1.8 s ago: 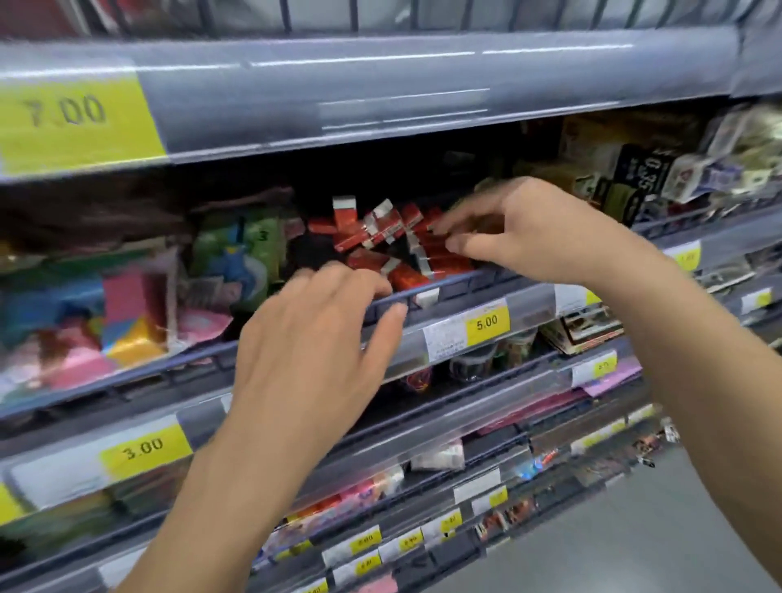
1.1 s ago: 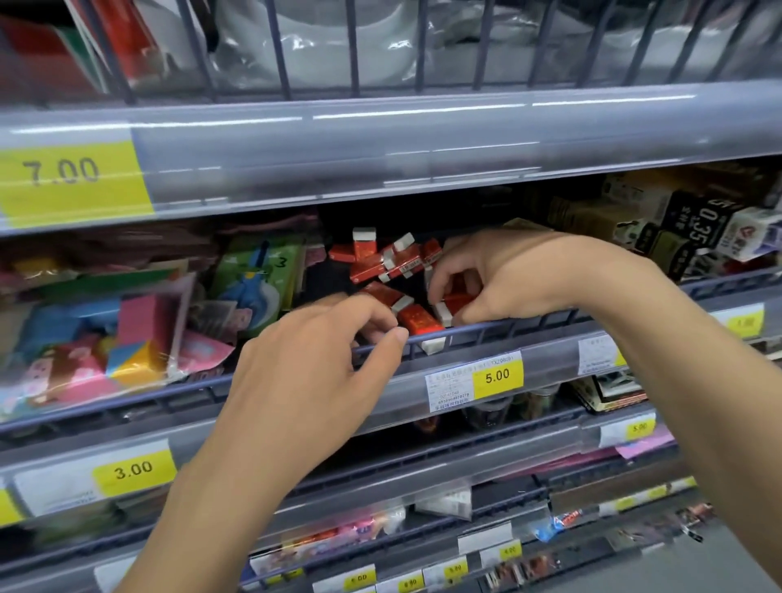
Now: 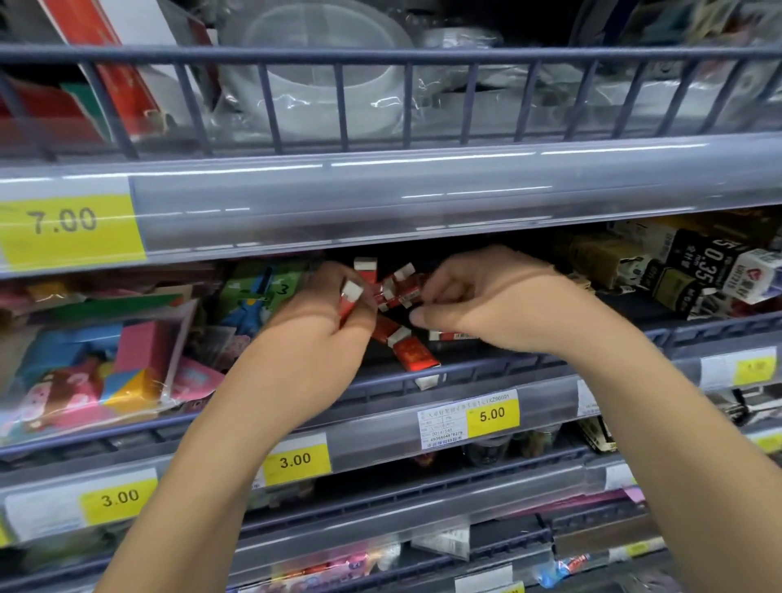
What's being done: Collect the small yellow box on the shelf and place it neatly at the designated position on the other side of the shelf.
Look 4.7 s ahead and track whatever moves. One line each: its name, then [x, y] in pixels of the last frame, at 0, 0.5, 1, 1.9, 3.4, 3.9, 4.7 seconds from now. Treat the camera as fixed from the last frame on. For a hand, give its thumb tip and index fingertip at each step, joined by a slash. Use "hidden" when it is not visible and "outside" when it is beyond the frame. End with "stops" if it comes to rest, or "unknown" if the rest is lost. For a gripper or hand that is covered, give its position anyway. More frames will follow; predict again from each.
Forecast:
red and white eraser: [348, 300] [316, 296] [314, 287] [305, 299] [291, 300] [291, 291] [288, 287]
red and white eraser: [417, 359] [415, 344] [389, 334] [332, 314] [313, 315] [313, 321] [313, 312]
red and white eraser: [447, 335] hidden hidden [445, 331] [330, 312] stops
red and white eraser: [390, 331] [390, 331] [390, 331] [390, 331] [374, 326] [336, 283] [324, 288]
left hand: [366, 298]/[366, 298] [348, 288]/[353, 301] [355, 279]/[369, 296] [382, 317]/[356, 306] [359, 328]/[357, 315] [359, 330]/[356, 294] [369, 324]/[332, 339]
right hand: [407, 316]/[422, 307] [392, 327]/[396, 319] [359, 308]/[355, 286] [433, 348]/[419, 324] [370, 340]/[372, 318] [352, 315]/[337, 289] [439, 308]/[430, 290]

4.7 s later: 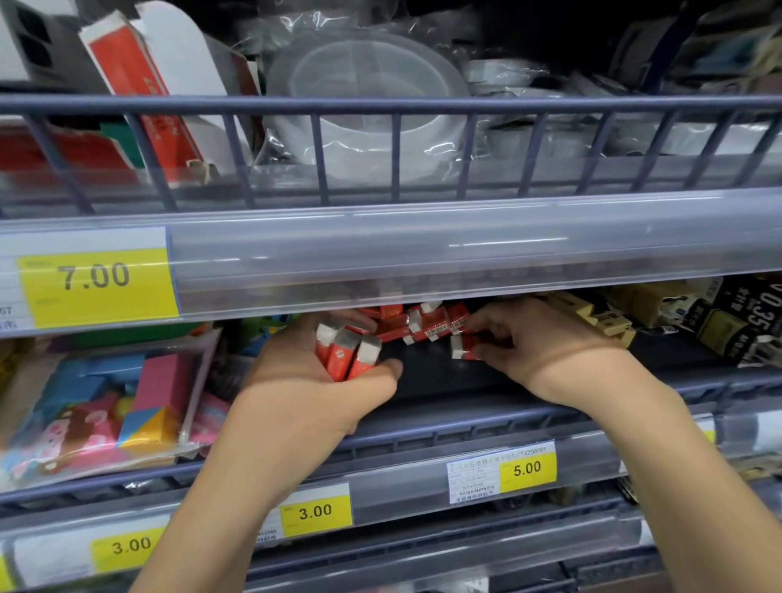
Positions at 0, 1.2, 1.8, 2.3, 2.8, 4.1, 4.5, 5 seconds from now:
red and white eraser: [325, 344] [330, 347] [328, 345] [362, 467] [398, 592] hidden hidden hidden
red and white eraser: [342, 355] [346, 361] [345, 360] [377, 486] outside hidden hidden hidden
red and white eraser: [364, 359] [366, 367] [365, 366] [398, 493] outside hidden hidden hidden
red and white eraser: [354, 329] [365, 332] [360, 331] [401, 456] [442, 581] hidden hidden hidden
red and white eraser: [468, 347] [391, 357] [387, 355] [425, 483] outside hidden hidden hidden
red and white eraser: hidden [417, 322] [415, 330] [482, 347] outside outside outside outside
left hand: [401, 371]/[360, 383] [397, 383]/[380, 378] [398, 373]/[378, 373] unknown
right hand: [469, 345]/[459, 324] [430, 330]/[421, 325] [411, 346]/[397, 328] [498, 355]/[488, 321] outside outside outside outside

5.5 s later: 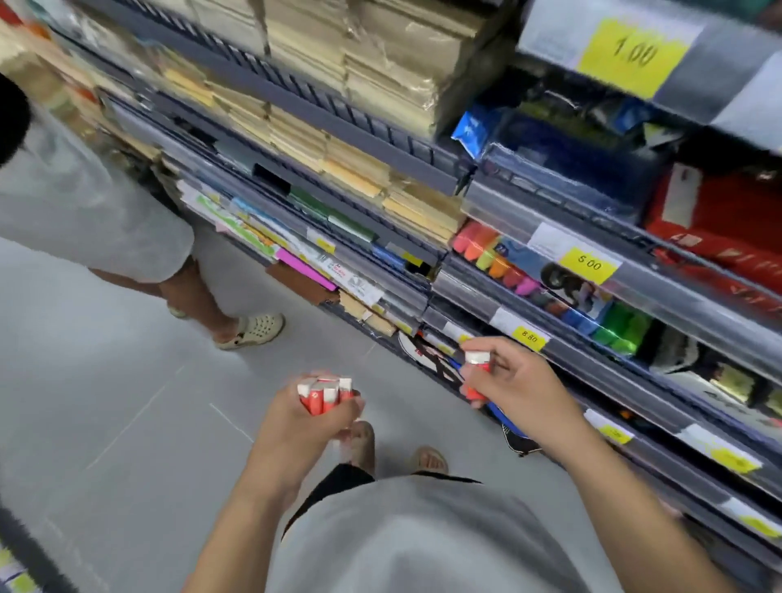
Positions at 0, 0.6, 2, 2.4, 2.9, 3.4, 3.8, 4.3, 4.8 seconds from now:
red and white eraser: [303, 395] [623, 107] outside outside outside outside outside outside outside
red and white eraser: [315, 400] [629, 136] outside outside outside outside outside outside outside
red and white eraser: [330, 399] [656, 151] outside outside outside outside outside outside outside
red and white eraser: [325, 384] [719, 94] outside outside outside outside outside outside outside
red and white eraser: [346, 390] [724, 145] outside outside outside outside outside outside outside
red and white eraser: [477, 374] outside outside outside outside outside stops
left hand: [356, 408]/[346, 396] [721, 191]/[708, 139] outside outside outside outside outside outside outside
right hand: [464, 372]/[460, 354] outside outside outside outside outside outside outside outside

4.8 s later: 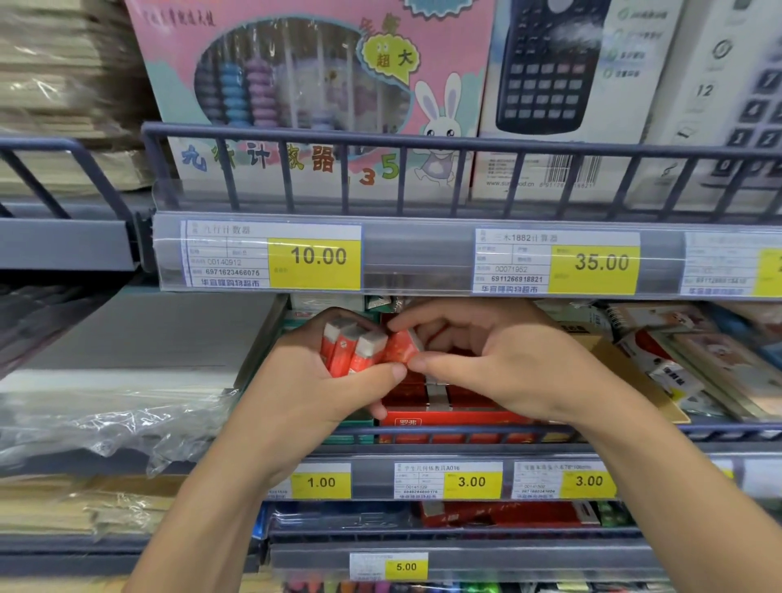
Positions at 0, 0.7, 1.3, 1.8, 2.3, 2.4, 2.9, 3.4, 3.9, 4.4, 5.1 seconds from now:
red and white eraser: [343, 353] [333, 346] [335, 344] [337, 344] [336, 346] [337, 346] [339, 347] [351, 349] [348, 338] [348, 335] [379, 358]
red and white eraser: [365, 352] [356, 343] [356, 342] [356, 344] [357, 344] [357, 344] [360, 345] [374, 382] [464, 359] [462, 405] [467, 405]
red and white eraser: [401, 348] [448, 351] [419, 394] [410, 402] [403, 405] [402, 405] [409, 405] stops
left hand: [399, 367]/[377, 401] [389, 353]/[369, 359] [394, 350]/[362, 364] [396, 348]/[361, 366] [395, 350]/[364, 370] [394, 352]/[363, 374] [406, 353]/[368, 370] [404, 335]/[389, 390] [370, 353]/[353, 338] [362, 349]/[349, 341] [390, 333]/[391, 354]
right hand: [408, 358]/[389, 325] [433, 368]/[431, 335] [414, 395]/[406, 382] [412, 399]/[414, 394] [405, 406]/[412, 393] [403, 397]/[405, 383] [417, 398]/[413, 386] [391, 356]/[386, 341] [449, 362]/[446, 349] [454, 406]/[460, 398] [401, 356]/[397, 323]

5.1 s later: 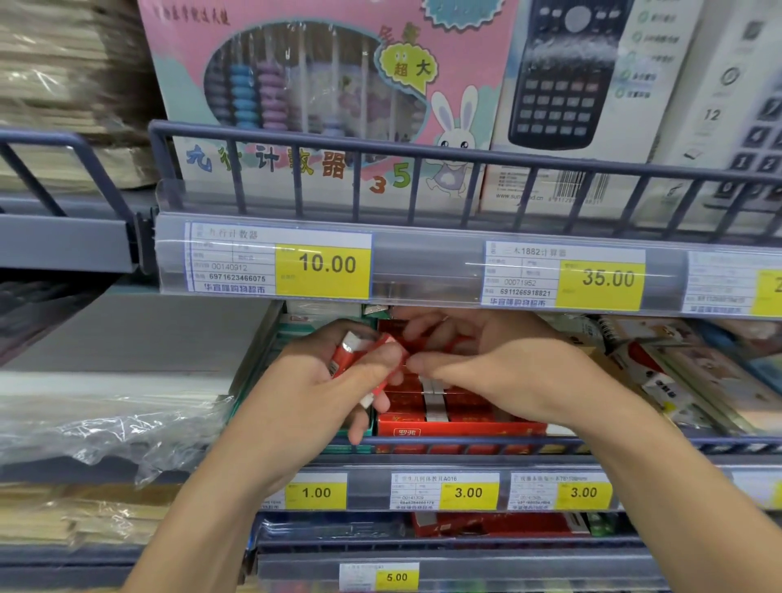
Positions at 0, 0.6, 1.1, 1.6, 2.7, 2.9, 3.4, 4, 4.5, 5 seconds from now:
red and white eraser: [346, 352] [343, 351] [340, 335] [347, 335] [458, 328] [486, 338] [460, 375] [458, 425] hidden hidden
red and white eraser: [381, 367] [386, 358] [424, 356] [409, 377] [410, 374] [410, 374] [410, 374] [410, 374] hidden hidden
left hand: [394, 343]/[393, 363] [387, 328]/[386, 358] [357, 335]/[352, 341] [357, 331]/[368, 344] [423, 366]/[405, 364] [438, 417]/[425, 418] [433, 423]/[420, 431] [413, 526]/[425, 508] outside outside
right hand: [403, 366]/[398, 332] [387, 357]/[383, 345] [416, 353]/[420, 343] [408, 389]/[394, 362] [464, 335]/[456, 325] [474, 337]/[476, 342] [446, 383]/[432, 367] [542, 544]/[530, 514] outside outside

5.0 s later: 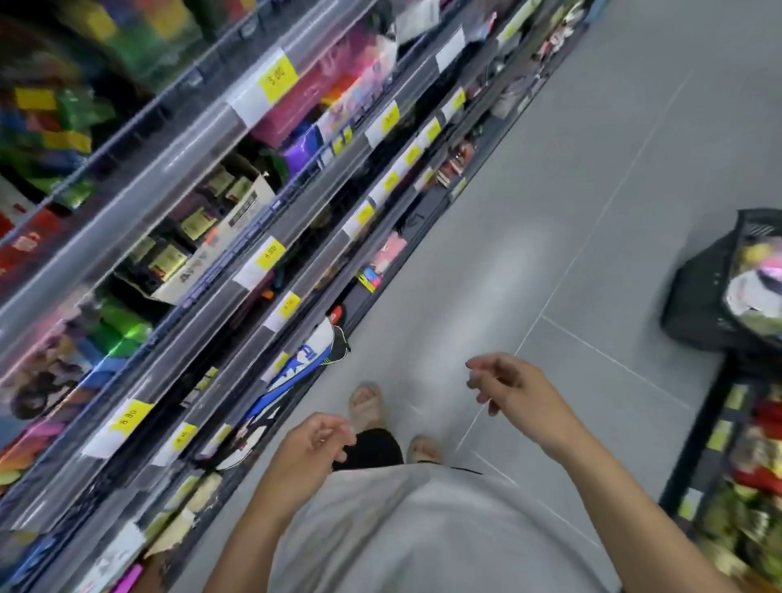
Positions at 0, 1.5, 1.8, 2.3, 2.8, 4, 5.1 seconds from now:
left hand: [344, 432]/[350, 430] outside outside outside outside outside outside
right hand: [475, 373]/[467, 368] outside outside outside outside outside outside

